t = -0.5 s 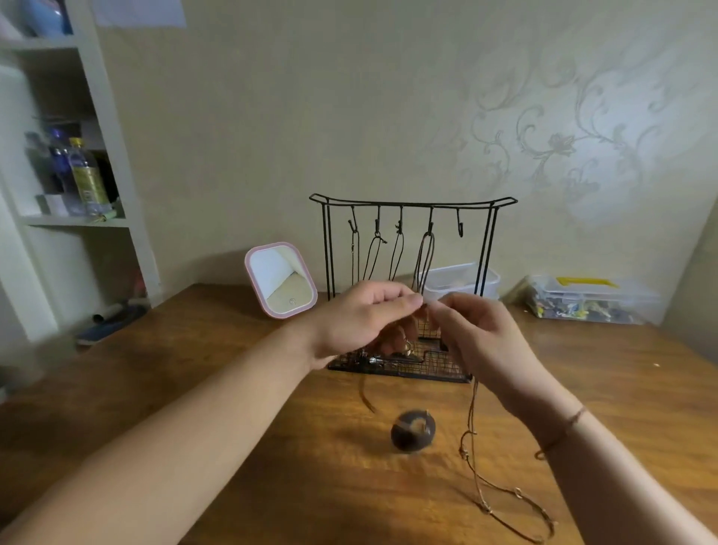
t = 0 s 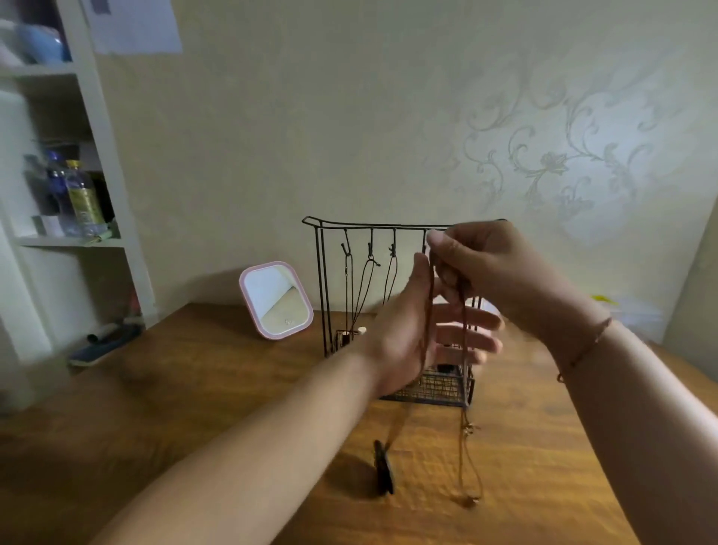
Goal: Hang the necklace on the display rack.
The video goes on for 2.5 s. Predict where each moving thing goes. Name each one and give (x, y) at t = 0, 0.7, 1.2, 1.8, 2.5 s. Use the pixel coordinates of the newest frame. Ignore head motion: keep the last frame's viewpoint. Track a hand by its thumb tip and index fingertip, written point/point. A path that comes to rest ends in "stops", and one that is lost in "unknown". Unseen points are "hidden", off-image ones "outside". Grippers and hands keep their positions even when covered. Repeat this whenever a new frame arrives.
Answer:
brown cord necklace with dark round pendant: (429, 354) (454, 309) (447, 327) (454, 288) (444, 315)
left hand: (431, 252)/(481, 296) (452, 314)/(458, 336) (446, 333)/(454, 360) (463, 345)/(470, 363) (450, 387)/(436, 380)
right hand: (424, 232)/(439, 270) (464, 232)/(461, 246) (457, 245)/(458, 262) (459, 284)/(450, 300) (436, 331)/(431, 343)

